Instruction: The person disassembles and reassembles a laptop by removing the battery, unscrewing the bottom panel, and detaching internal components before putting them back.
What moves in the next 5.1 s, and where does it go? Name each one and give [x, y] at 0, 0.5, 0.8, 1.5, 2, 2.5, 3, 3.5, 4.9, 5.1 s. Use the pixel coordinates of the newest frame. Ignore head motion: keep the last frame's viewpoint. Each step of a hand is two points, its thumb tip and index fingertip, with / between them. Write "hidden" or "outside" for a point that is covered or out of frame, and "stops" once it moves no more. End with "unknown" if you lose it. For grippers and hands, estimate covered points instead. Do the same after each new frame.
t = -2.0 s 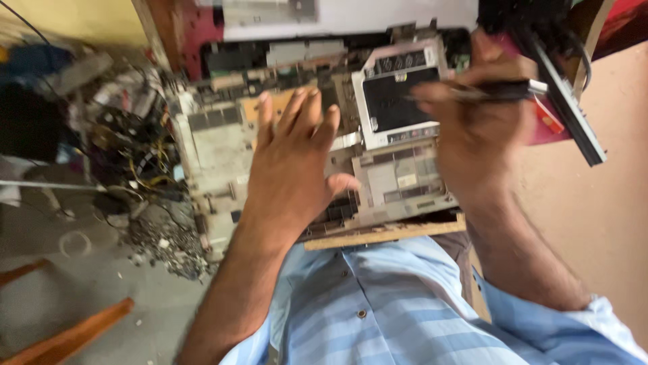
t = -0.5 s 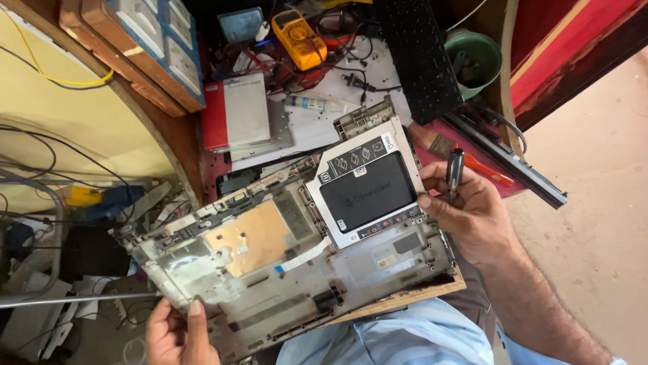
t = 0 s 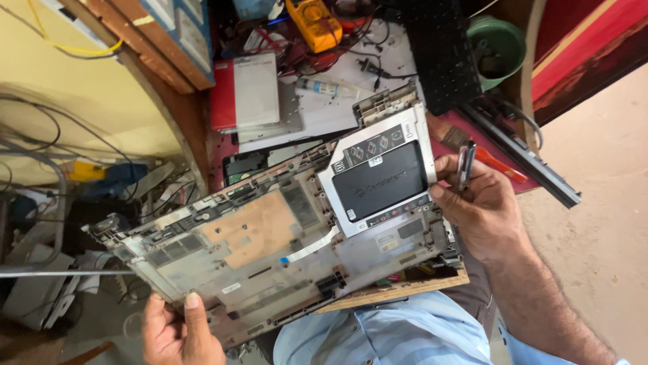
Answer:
black laptop bottom cover: [283, 233] [395, 246] [449, 275] [316, 168] [334, 184] [323, 202] [324, 192] [323, 194] [288, 184] [275, 179]
dark-handled screwdriver: [465, 167] [570, 189] [621, 255] [543, 148] hidden hidden hidden hidden [497, 268] [485, 273]
left hand: [192, 294]/[169, 276] [281, 289]/[273, 270] [326, 299]/[316, 269] [185, 219]/[162, 205] [149, 197]/[130, 182] [160, 205]/[156, 192] [190, 230]/[180, 190] [207, 233]/[183, 197] [193, 240]/[166, 217] [180, 242]/[150, 222]
right hand: [432, 190]/[433, 174] [538, 209]/[536, 187] [589, 258]/[582, 236] [495, 171]/[500, 158] [476, 166]/[490, 147] [464, 176]/[470, 173] [436, 190]/[432, 193] [437, 194]/[432, 189] [460, 259]/[453, 257] [453, 266]/[448, 259]

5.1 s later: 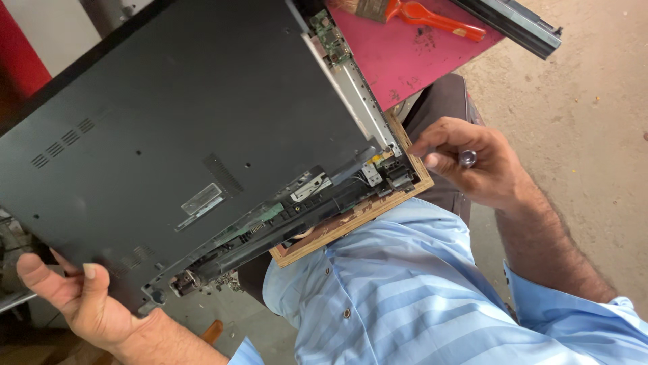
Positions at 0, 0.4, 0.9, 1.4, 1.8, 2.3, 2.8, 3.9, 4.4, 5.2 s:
black laptop bottom cover: [180, 137] [173, 142] [210, 140] [222, 139] [235, 142] [226, 146] [228, 152] [219, 168] [196, 178] [150, 133]
dark-handled screwdriver: [467, 159] [444, 165] [447, 150] [447, 154] [434, 186] [429, 202] [418, 202] [457, 154] [450, 139] [372, 24]
left hand: [100, 264]/[45, 265] [97, 264]/[36, 264] [119, 257]/[66, 252] [124, 254]/[73, 242] [131, 256]/[81, 222] [102, 236]/[69, 224] [107, 242]/[71, 230] [99, 248]/[71, 230] [84, 255]/[51, 244] [29, 190]/[4, 176]
right hand: [426, 163]/[419, 155] [417, 199]/[407, 160] [422, 184]/[412, 150] [421, 196]/[411, 155] [408, 211]/[404, 173] [402, 207]/[410, 174] [398, 207]/[401, 173] [423, 171]/[412, 140] [407, 169]/[392, 126] [336, 82]/[328, 28]

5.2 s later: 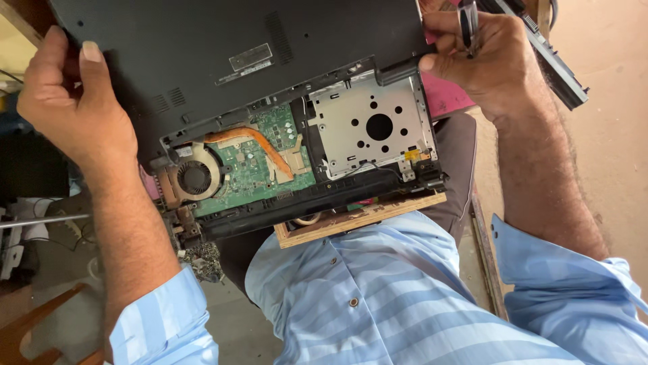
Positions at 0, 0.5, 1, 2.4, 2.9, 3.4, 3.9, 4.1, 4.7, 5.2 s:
black laptop bottom cover: [243, 46] [243, 52] [245, 77] stops
dark-handled screwdriver: [469, 25] [446, 62] [477, 199] [451, 210] [453, 182] [441, 208] [433, 238] [430, 240] [431, 238] [524, 196]
left hand: [90, 57]/[75, 33] [92, 66]/[79, 49] unknown
right hand: [418, 64]/[427, 19] [421, 81]/[435, 59] [441, 224]/[443, 184] [414, 207]/[432, 184] [414, 181]/[432, 173] [423, 194]/[430, 186] [424, 200]/[436, 211] [421, 206]/[437, 217] [422, 207]/[441, 211] [494, 177]/[488, 180]

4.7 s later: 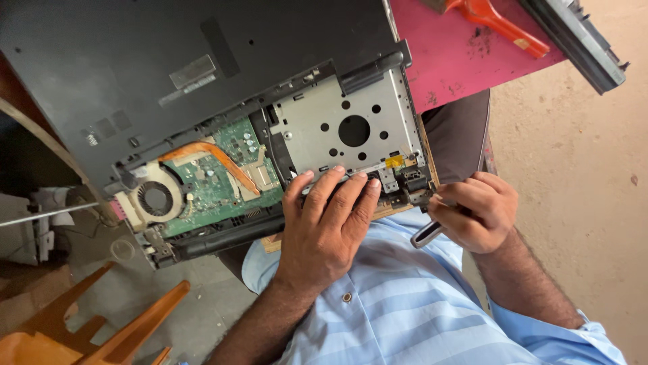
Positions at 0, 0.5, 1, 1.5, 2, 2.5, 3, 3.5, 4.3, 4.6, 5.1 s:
black laptop bottom cover: [202, 63] [202, 63] outside outside [211, 23] [215, 44] [224, 72] [256, 93] [250, 98] [251, 99] [262, 103]
dark-handled screwdriver: [430, 232] [541, 191] [524, 136] [535, 118] [463, 23] [417, 6] [436, 38] [438, 75] [428, 90] [425, 89] [429, 84]
left hand: [370, 210]/[373, 182] [307, 130]/[279, 87] [330, 104]/[325, 55] [287, 90]/[293, 72] [266, 118]/[272, 103] [274, 140]/[279, 126] [183, 157]/[189, 141] [215, 179]/[234, 164] stops
right hand: [423, 197]/[442, 204] [506, 169]/[499, 170] [492, 125]/[491, 120] [496, 107]/[492, 106] [413, 37]/[412, 34] [374, 23]/[397, 37] [395, 65]/[416, 66] [398, 95]/[396, 58] [395, 106]/[411, 37] stops

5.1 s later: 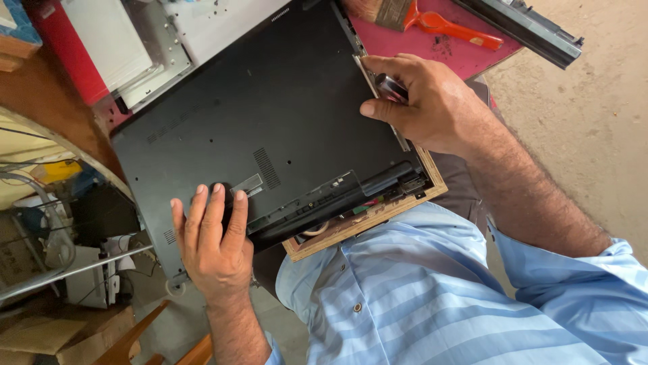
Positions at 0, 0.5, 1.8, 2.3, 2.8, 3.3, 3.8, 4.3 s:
black laptop bottom cover: [258, 137] [261, 136] [261, 142] [265, 137] [267, 137] [281, 134] [283, 134] [275, 143]
dark-handled screwdriver: [391, 89] [482, 157] [451, 155] [453, 149] [466, 155] [466, 177] [470, 189] [482, 216]
left hand: [232, 207]/[243, 193] [221, 208]/[237, 194] [231, 206]/[243, 197] [232, 208]/[249, 201] [240, 231]/[255, 199] [211, 228]/[167, 204] [172, 213]/[162, 207] [152, 229]/[149, 221]
right hand: [363, 111]/[367, 59] [435, 167]/[427, 144] [422, 158]/[428, 145] [422, 150]/[421, 146] [422, 169]/[422, 163] [419, 192]/[422, 159] [424, 203]/[432, 167] [433, 205]/[448, 184]

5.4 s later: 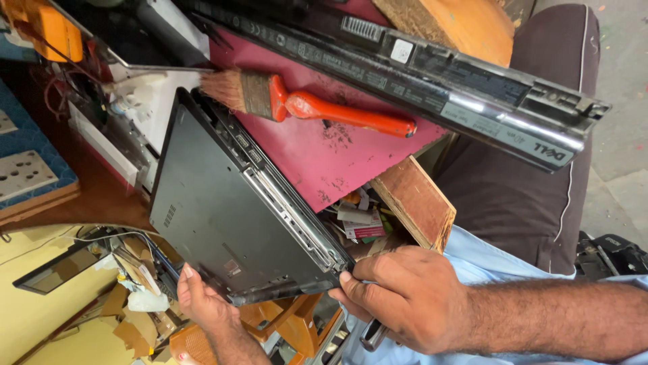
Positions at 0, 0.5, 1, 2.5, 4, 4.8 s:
black laptop bottom cover: [223, 218] [222, 223] [220, 231] [226, 217] [191, 255] [218, 216]
dark-handled screwdriver: [374, 335] [374, 350] [376, 351] [409, 341] outside [155, 188]
left hand: [187, 268]/[194, 254] [183, 276]/[189, 262] [181, 285]/[190, 266] [196, 284]/[189, 266] [141, 266]/[165, 264] [170, 233]/[189, 231]
right hand: [338, 292]/[353, 286] [337, 310]/[344, 296] [350, 312]/[344, 294] [361, 320]/[362, 310] [41, 163]/[28, 125] [175, 203]/[143, 177]

